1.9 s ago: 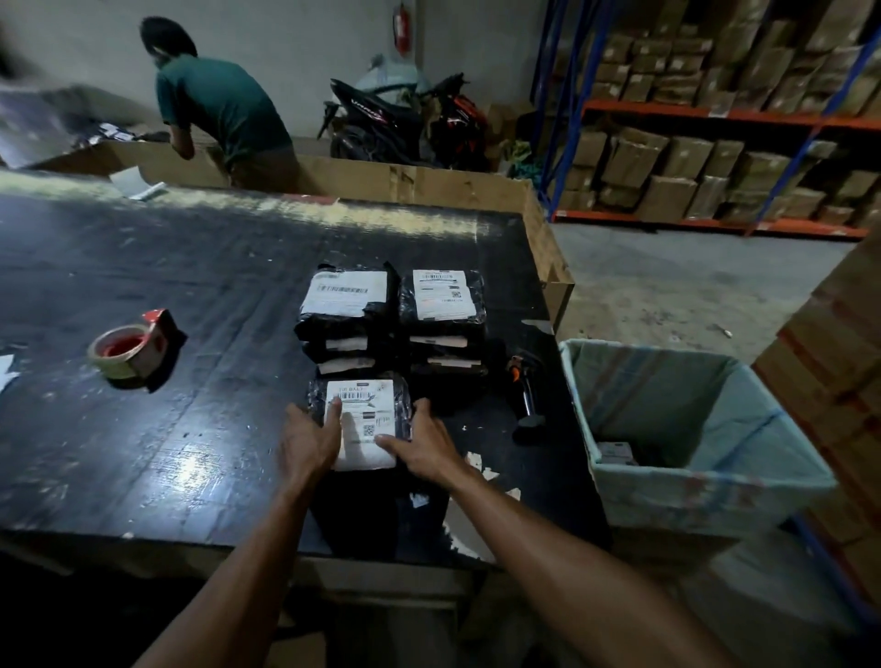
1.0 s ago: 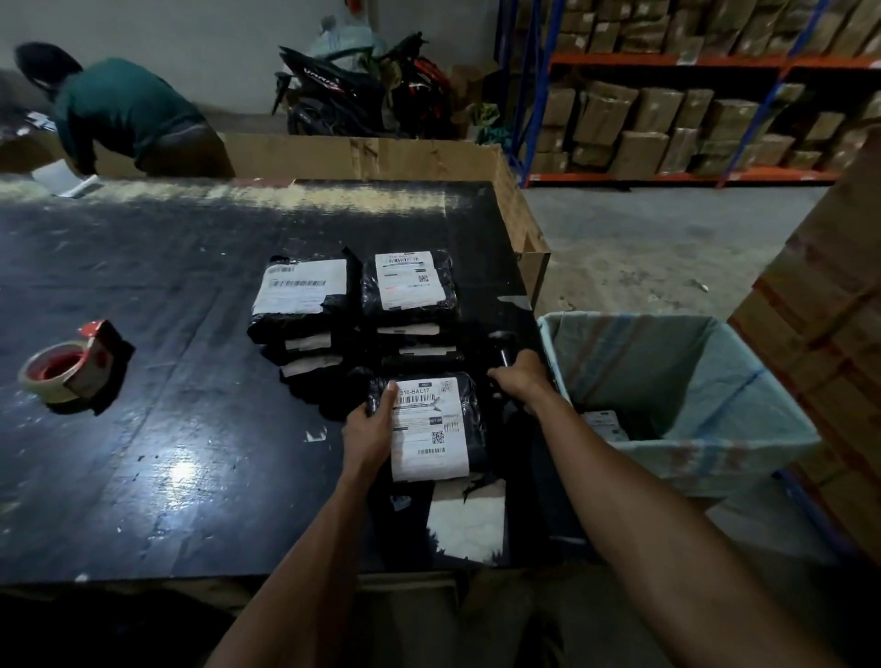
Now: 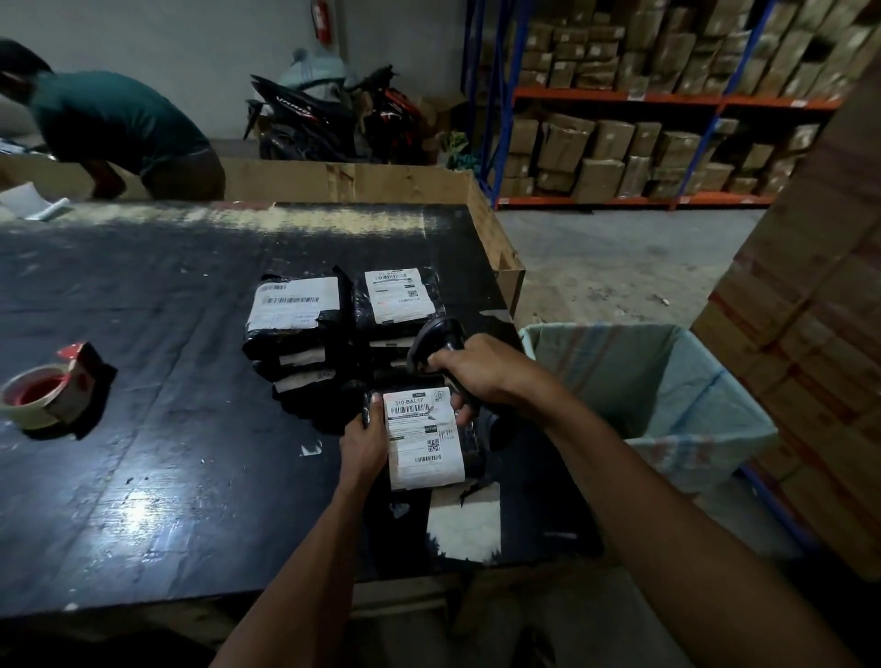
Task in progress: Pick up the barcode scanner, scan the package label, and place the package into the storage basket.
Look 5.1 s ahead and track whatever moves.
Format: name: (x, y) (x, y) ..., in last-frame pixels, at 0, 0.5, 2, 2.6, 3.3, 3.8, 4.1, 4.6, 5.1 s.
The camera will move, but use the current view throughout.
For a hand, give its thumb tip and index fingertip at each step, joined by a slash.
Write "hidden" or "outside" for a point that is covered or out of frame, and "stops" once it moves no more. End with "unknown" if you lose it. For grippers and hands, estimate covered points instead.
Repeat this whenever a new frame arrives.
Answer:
black barcode scanner: (443, 353) (505, 375) (490, 384) (490, 384) (490, 384) (490, 384) (490, 384) (490, 384) (481, 347)
black package with white label: (427, 438) (427, 442) (614, 393) (587, 428) (594, 426) stops
black package with white label: (398, 296) (398, 296) (398, 296) (398, 296) (398, 296) (393, 294) (411, 291) (434, 407) (427, 430)
left hand: (376, 396)/(384, 413) (383, 394)/(395, 420) (552, 348)/(535, 323) (549, 342)/(535, 317) (505, 286)/(509, 274) (371, 300)/(359, 297) (375, 278)/(371, 270) (414, 358)/(422, 374) (394, 375)/(401, 404)
right hand: (432, 359)/(447, 378) (495, 368)/(508, 374) (613, 386)/(615, 389) (585, 429)/(597, 431) (545, 300)/(547, 297) (401, 264)/(425, 299) (423, 275)/(450, 257) (484, 343)/(503, 346) (458, 355)/(471, 349)

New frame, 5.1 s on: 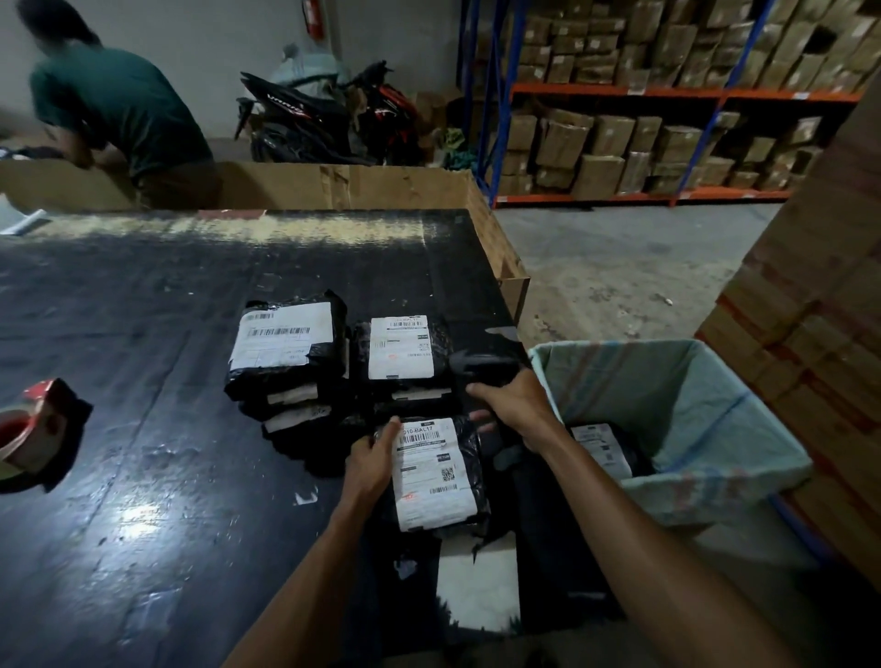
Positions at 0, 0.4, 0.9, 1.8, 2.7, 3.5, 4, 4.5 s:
black barcode scanner: (491, 381) (444, 393) (441, 378) (490, 405) (485, 427) stops
black package with white label: (434, 474) (433, 480) (432, 479) (428, 477) (598, 413) (551, 439) (565, 434) (565, 434)
black package with white label: (399, 348) (399, 348) (399, 348) (399, 348) (399, 348) (399, 348) (399, 348) (413, 329)
left hand: (396, 415)/(404, 443) (390, 418)/(404, 451) (389, 418)/(406, 455) (393, 419)/(416, 437) (567, 380)/(547, 365) (555, 391)/(544, 360) (522, 320)/(521, 324) (383, 362)/(365, 348)
right hand: (467, 391)/(480, 383) (434, 393)/(452, 353) (435, 378)/(450, 337) (497, 394)/(507, 387) (595, 394)/(597, 390) (554, 413)/(563, 424) (545, 319)/(561, 331) (410, 320)/(438, 343)

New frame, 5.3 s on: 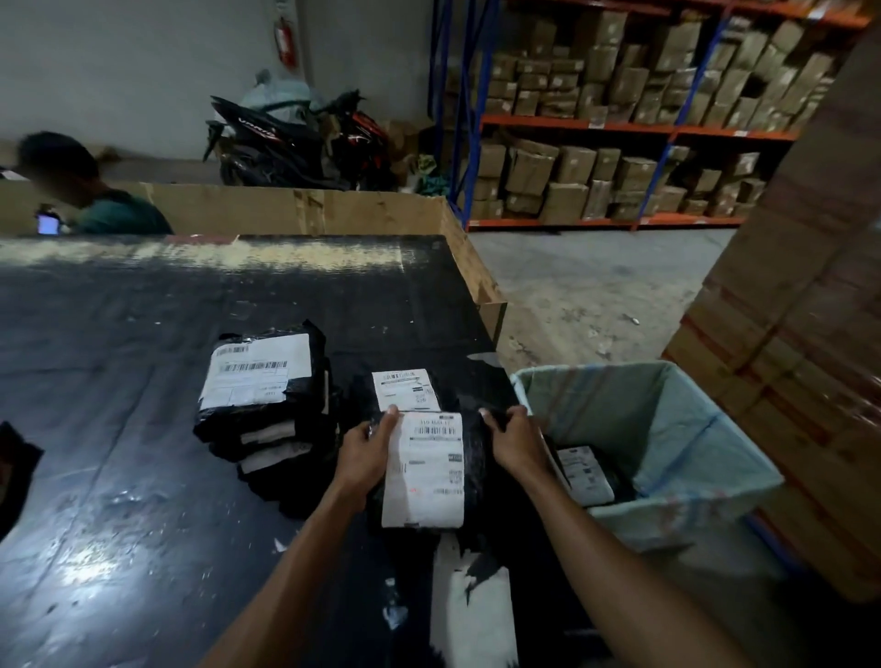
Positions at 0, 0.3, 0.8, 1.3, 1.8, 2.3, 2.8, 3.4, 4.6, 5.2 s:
black barcode scanner: (488, 431) (495, 420) (454, 428) (463, 426) (496, 456) (496, 460) stops
black package with white label: (427, 470) (424, 496) (424, 505) (422, 506) (420, 508) (494, 438) (624, 416) (582, 472) (592, 459) (592, 459)
left hand: (397, 412)/(408, 430) (380, 435)/(385, 462) (375, 449)/(387, 469) (375, 447)/(385, 464) (376, 447)/(393, 465) (442, 390)/(469, 406) (568, 385)/(537, 378) (552, 415)/(532, 386) (383, 420)/(376, 402) (375, 370)/(390, 392)
right hand: (486, 411)/(501, 420) (483, 440)/(492, 441) (441, 440)/(453, 453) (450, 436)/(467, 459) (489, 447)/(500, 448) (549, 360)/(516, 400) (630, 403)/(630, 394) (584, 457)/(608, 468) (420, 377)/(443, 386) (421, 373)/(462, 346)

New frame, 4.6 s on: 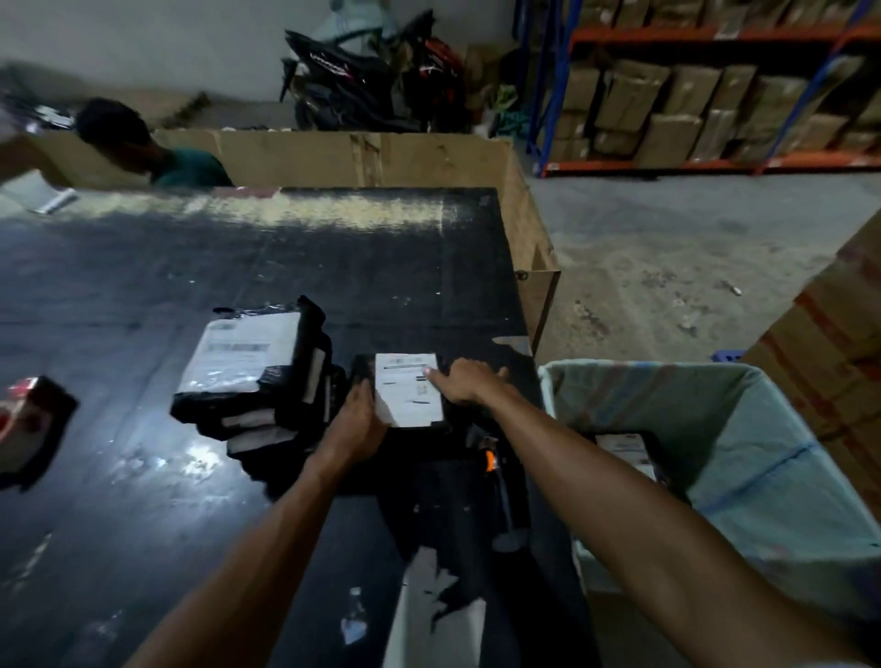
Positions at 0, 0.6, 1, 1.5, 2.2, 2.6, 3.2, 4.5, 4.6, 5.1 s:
black barcode scanner: (501, 479) (501, 479) (501, 479) (489, 423) (439, 395) (446, 392) (470, 407) (469, 435) stops
black package with white label: (407, 390) (406, 390) (398, 460) (407, 466) (408, 466) (405, 466) (405, 470) (575, 440) (570, 448) (584, 451)
left hand: (374, 413)/(372, 391) (360, 363)/(384, 383) (359, 415)/(375, 448) (362, 421)/(379, 453) (357, 420)/(378, 450) (354, 422)/(377, 462) (356, 426)/(385, 464) (549, 422)/(550, 381) (560, 416)/(551, 380) (568, 420)/(557, 377)
right hand: (422, 368)/(454, 375) (401, 376)/(457, 346) (493, 419)/(538, 411) (465, 450)/(482, 439) (411, 403)/(422, 434) (426, 403)/(434, 420) (469, 413)/(487, 420) (584, 421)/(593, 426) (577, 433)/(592, 437) (588, 428)/(596, 433)

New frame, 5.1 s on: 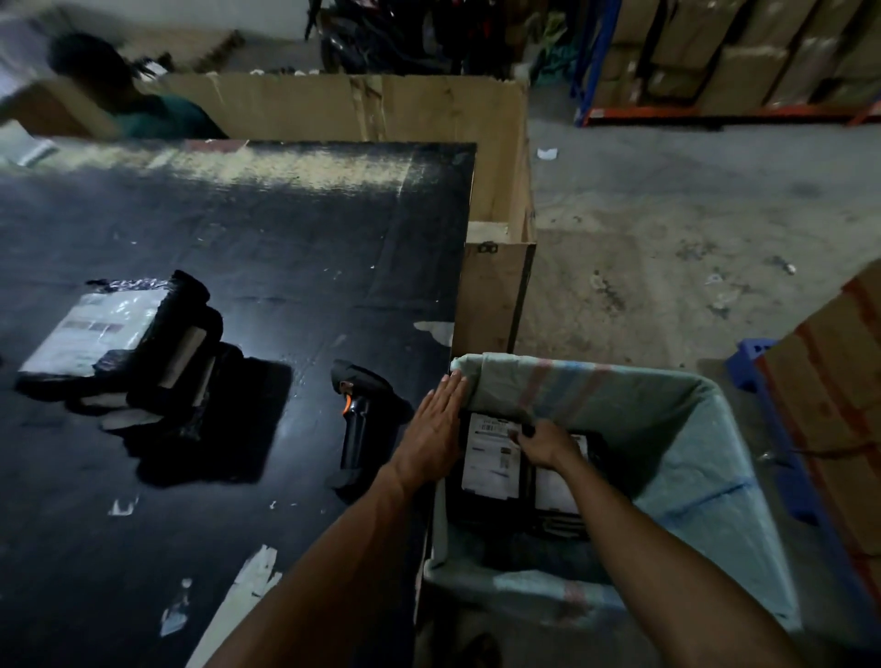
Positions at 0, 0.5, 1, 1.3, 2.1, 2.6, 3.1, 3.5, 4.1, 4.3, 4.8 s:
black barcode scanner: (358, 419) (358, 419) (358, 419) (358, 419) (368, 408) (253, 433) (128, 461) (154, 483) (325, 415) (345, 420) (356, 415)
black package with wide barcode label: (106, 331) (106, 331) (116, 330) (111, 328) (235, 491) (232, 493) (231, 489) (222, 494) (225, 496) (234, 492) (239, 475)
left hand: (457, 427)/(460, 376) (364, 326)/(384, 308) (69, 320)/(49, 304) (44, 324)/(74, 348) (190, 461)/(218, 451) (165, 444)/(212, 461) (158, 442)/(216, 459) (170, 448)/(200, 469) (171, 448)/(205, 462) (179, 449)/(216, 460) (180, 436)/(227, 451)
right hand: (506, 431)/(522, 435) (457, 313)/(487, 326) (121, 308)/(181, 346) (44, 349)/(140, 338) (335, 444)/(375, 434) (204, 464)/(220, 475) (32, 490)/(77, 512) (60, 513)/(115, 530) (297, 420)/(309, 433) (326, 415)/(329, 431) (350, 414)/(388, 425)

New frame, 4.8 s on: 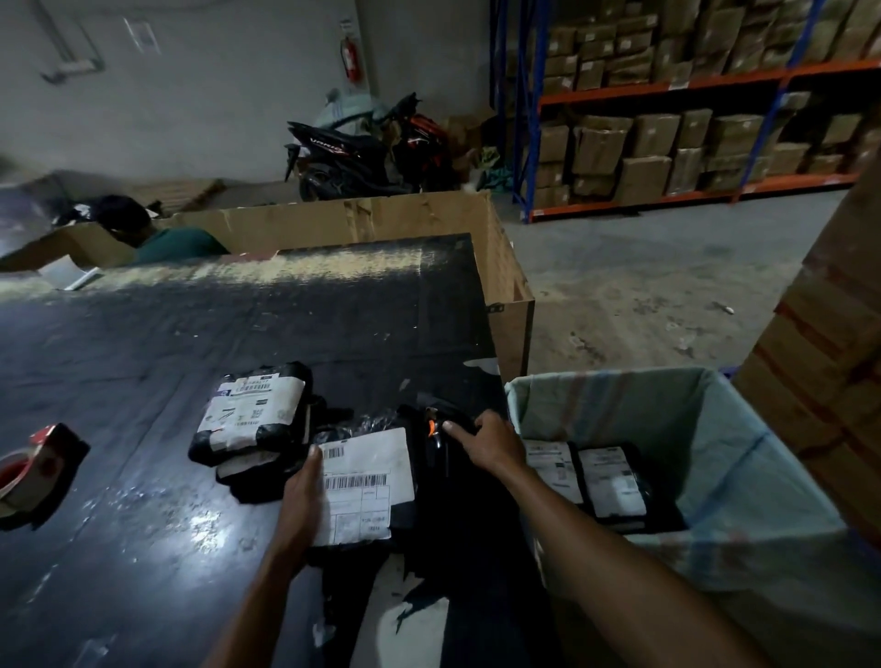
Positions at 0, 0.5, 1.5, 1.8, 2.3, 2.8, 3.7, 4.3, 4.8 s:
black barcode scanner: (442, 431) (439, 436) (439, 436) (439, 436) (439, 436) (439, 436) (441, 427) (369, 469) (379, 443)
black package with wide barcode label: (362, 486) (554, 405) (616, 466) (614, 476) stops
black package with purple-marked label: (252, 412) (252, 412) (252, 412) (252, 412) (252, 412) (255, 408) (362, 505) (368, 513) (371, 507)
left hand: (320, 450)/(351, 464) (517, 371)/(533, 392) (538, 428)/(520, 400) (541, 425)/(521, 400) (386, 357)/(389, 331) (251, 397)/(231, 407) (333, 458)/(345, 470) (326, 462)/(335, 474) (319, 464)/(333, 471)
right hand: (446, 422)/(472, 432) (571, 401)/(573, 395) (611, 459)/(642, 442) (609, 404)/(621, 390) (460, 336)/(474, 334) (256, 406)/(296, 395) (426, 449)/(454, 440) (348, 469)/(361, 500) (348, 431)/(374, 450)

